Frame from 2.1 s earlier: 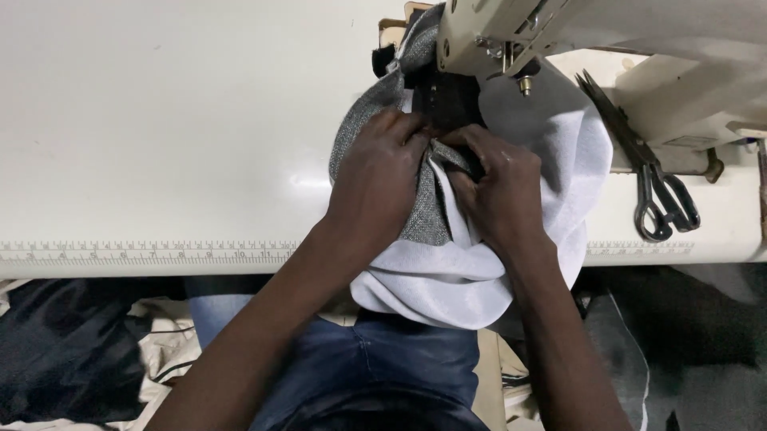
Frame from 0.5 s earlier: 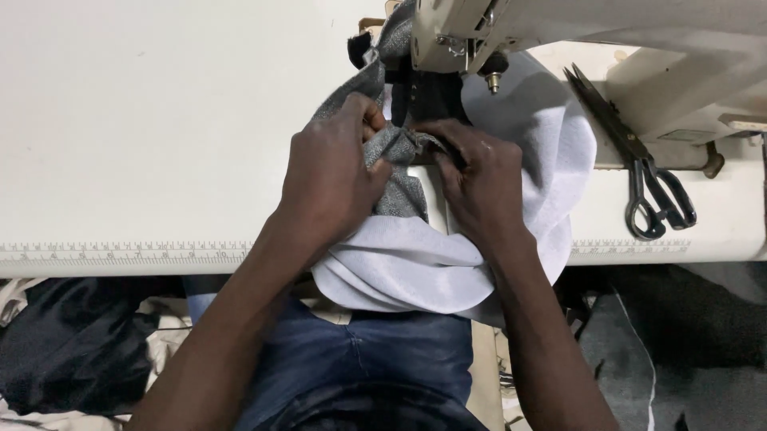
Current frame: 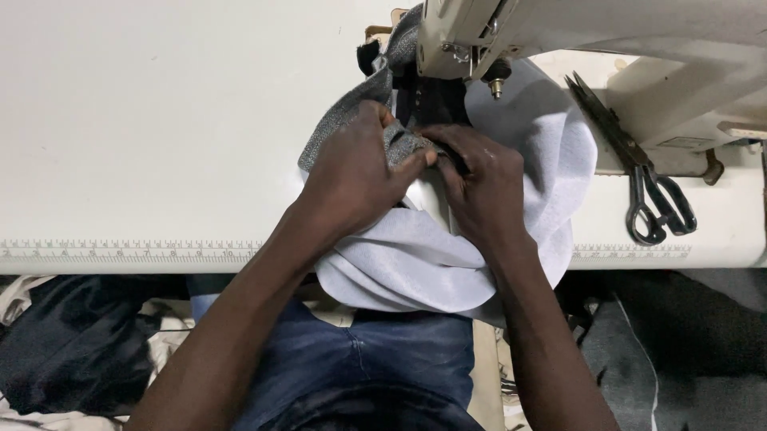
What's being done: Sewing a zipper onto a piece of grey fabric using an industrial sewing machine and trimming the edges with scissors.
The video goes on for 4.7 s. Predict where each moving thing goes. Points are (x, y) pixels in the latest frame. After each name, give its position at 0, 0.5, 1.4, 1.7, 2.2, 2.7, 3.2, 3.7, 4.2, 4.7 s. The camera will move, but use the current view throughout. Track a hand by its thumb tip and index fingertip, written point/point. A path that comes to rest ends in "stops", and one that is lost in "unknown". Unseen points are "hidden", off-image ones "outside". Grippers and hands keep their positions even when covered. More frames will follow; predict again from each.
left hand: (415, 148)/(388, 121) (412, 157)/(383, 106) (373, 163)/(379, 116) (374, 173)/(376, 119) (393, 180)/(398, 140) (397, 190)/(395, 186) (427, 217)/(414, 185) (425, 214)/(404, 197) (407, 174)/(404, 151) (408, 175)/(404, 151)
right hand: (434, 146)/(422, 132) (434, 146)/(419, 129) (415, 160)/(405, 149) (417, 161)/(402, 150) (424, 162)/(407, 155) (425, 164)/(412, 152) (426, 166)/(410, 154) (424, 169)/(409, 156) (432, 172)/(416, 159) (436, 169)/(417, 157)

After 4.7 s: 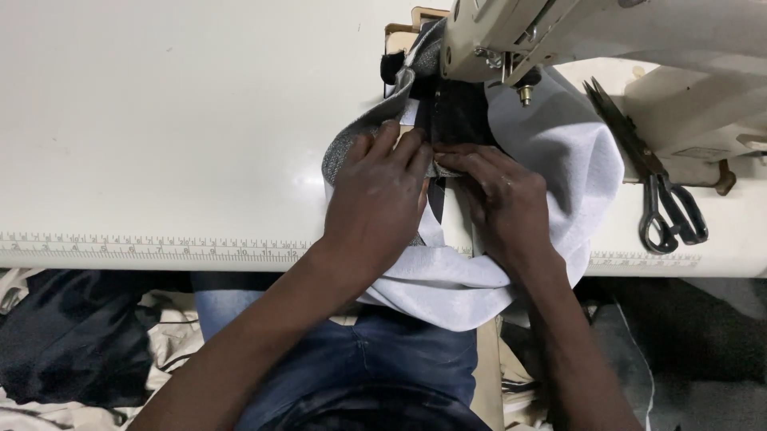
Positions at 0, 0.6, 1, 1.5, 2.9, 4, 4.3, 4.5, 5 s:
grey fabric piece with black zipper: (472, 196) (472, 198) (471, 197) (471, 198) (472, 186) (472, 173) (474, 173) (469, 173) (474, 182)
left hand: (428, 178)/(425, 154) (437, 191)/(427, 144) (439, 193)/(429, 144) (437, 191)/(427, 144) (448, 163)/(429, 123) (428, 126)/(428, 105) (426, 118)/(428, 103) (433, 117)/(432, 98) (434, 139)/(441, 118)
right hand: (458, 175)/(440, 161) (449, 175)/(439, 161) (442, 179)/(436, 163) (448, 180)/(433, 161) (471, 172)/(449, 141) (453, 140)/(453, 132) (452, 133)/(444, 122) (454, 135)/(464, 143) (446, 143)/(449, 143)

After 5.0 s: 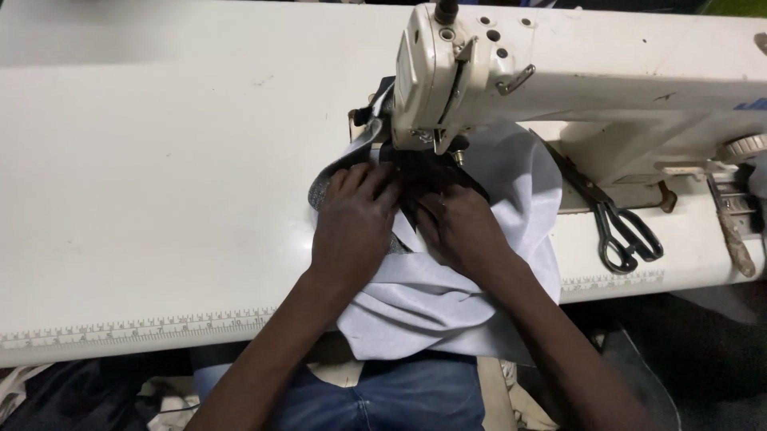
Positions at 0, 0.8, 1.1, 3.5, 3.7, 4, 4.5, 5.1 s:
left hand: (396, 201)/(401, 183) (404, 205)/(408, 187) (410, 201)/(414, 187) (394, 213)/(401, 205) (394, 214)/(401, 202) (391, 211)/(400, 201) (388, 219)/(402, 188) (385, 221)/(388, 183)
right hand: (407, 203)/(411, 202) (698, 200)/(697, 186) (708, 194)/(735, 169) unknown

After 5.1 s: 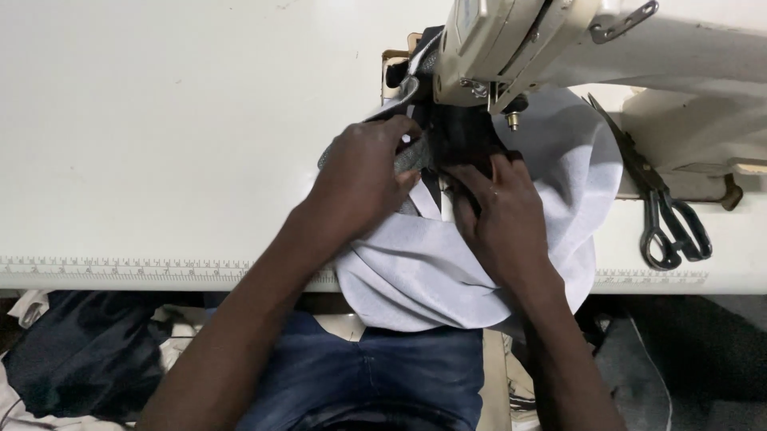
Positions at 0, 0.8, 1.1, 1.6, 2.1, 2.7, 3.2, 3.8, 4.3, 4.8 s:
grey fabric piece with black zipper: (470, 201) (468, 201) (460, 204) (466, 210) (463, 207) (456, 208) (448, 209) (455, 209) (450, 206) (448, 207)
large black tailor's scissors: (653, 189) (653, 189) (658, 180) (649, 212) (628, 278) (553, 224) (540, 222) (534, 210) (521, 199) (519, 199)
left hand: (408, 175)/(416, 132) (443, 201)/(424, 187) (460, 208)/(422, 177) (419, 200)/(417, 178) (413, 200)/(412, 190) (412, 204)/(399, 192) (382, 185)/(374, 182) (404, 200)/(399, 190) (416, 199)/(406, 200) (422, 202)/(409, 205)
right hand: (454, 190)/(447, 171) (593, 192)/(588, 175) (686, 254)/(702, 226) (681, 267)/(670, 245) (744, 400)/(647, 345) (582, 253)/(599, 274) (569, 249)/(587, 266) (571, 242)/(566, 257) (554, 232)/(557, 246) (554, 220)/(549, 238)

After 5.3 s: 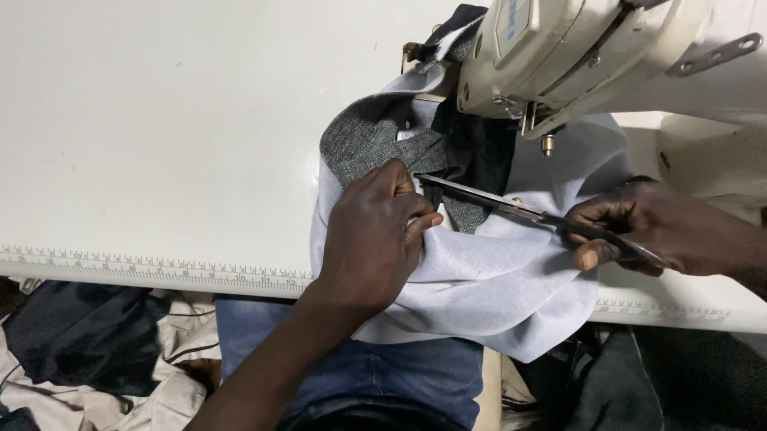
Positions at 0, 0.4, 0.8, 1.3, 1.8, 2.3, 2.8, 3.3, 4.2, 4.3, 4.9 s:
grey fabric piece with black zipper: (467, 225) (466, 224) (463, 225) (460, 224) (459, 225) (458, 224) (458, 224) (472, 221) (476, 241) (472, 236) (469, 222)
large black tailor's scissors: (545, 219) (538, 218) (536, 222) (532, 220) (529, 220) (530, 222) (531, 220) (593, 267) (728, 229) (724, 229) (724, 236)
left hand: (439, 216)/(433, 216) (442, 217)/(440, 215) (439, 216)/(438, 216) (438, 216)/(438, 216) (432, 218)/(434, 221) (430, 219)/(440, 219) (430, 223)/(441, 218) (417, 250)/(427, 228) (447, 216)/(458, 182) (432, 198)/(451, 176) (438, 177)/(452, 153)
right hand: (576, 257)/(578, 266) (562, 260)/(580, 265) (567, 259)/(576, 269) (556, 265)/(582, 268) (554, 262)/(577, 269) (566, 259)/(579, 275) (560, 254)/(574, 271) (621, 354)/(625, 315) (742, 292)/(762, 248) (750, 288)/outside (439, 214)/(485, 187)

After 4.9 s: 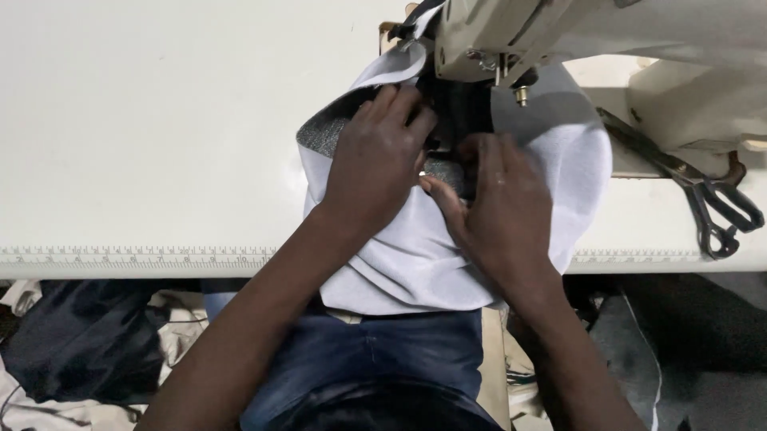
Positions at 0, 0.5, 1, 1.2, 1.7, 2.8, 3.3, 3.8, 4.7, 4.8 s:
grey fabric piece with black zipper: (453, 184) (456, 180) (458, 181) (458, 180) (458, 179) (455, 182) (458, 185) (462, 184) (472, 185) (471, 185)
left hand: (420, 146)/(430, 120) (405, 121)/(418, 119) (415, 144)/(424, 114) (411, 140)/(423, 115) (403, 119)/(426, 113) (417, 121)/(422, 124) (412, 132)/(418, 140) (426, 141)/(425, 143) stops
right hand: (423, 178)/(464, 148) (497, 181)/(493, 130) (454, 149)/(467, 131) (457, 141)/(470, 135) (461, 136)/(471, 125) (446, 154)/(451, 133) (446, 153)/(441, 138) (442, 159)/(442, 149) (442, 157)/(449, 150) (443, 156)/(449, 149)

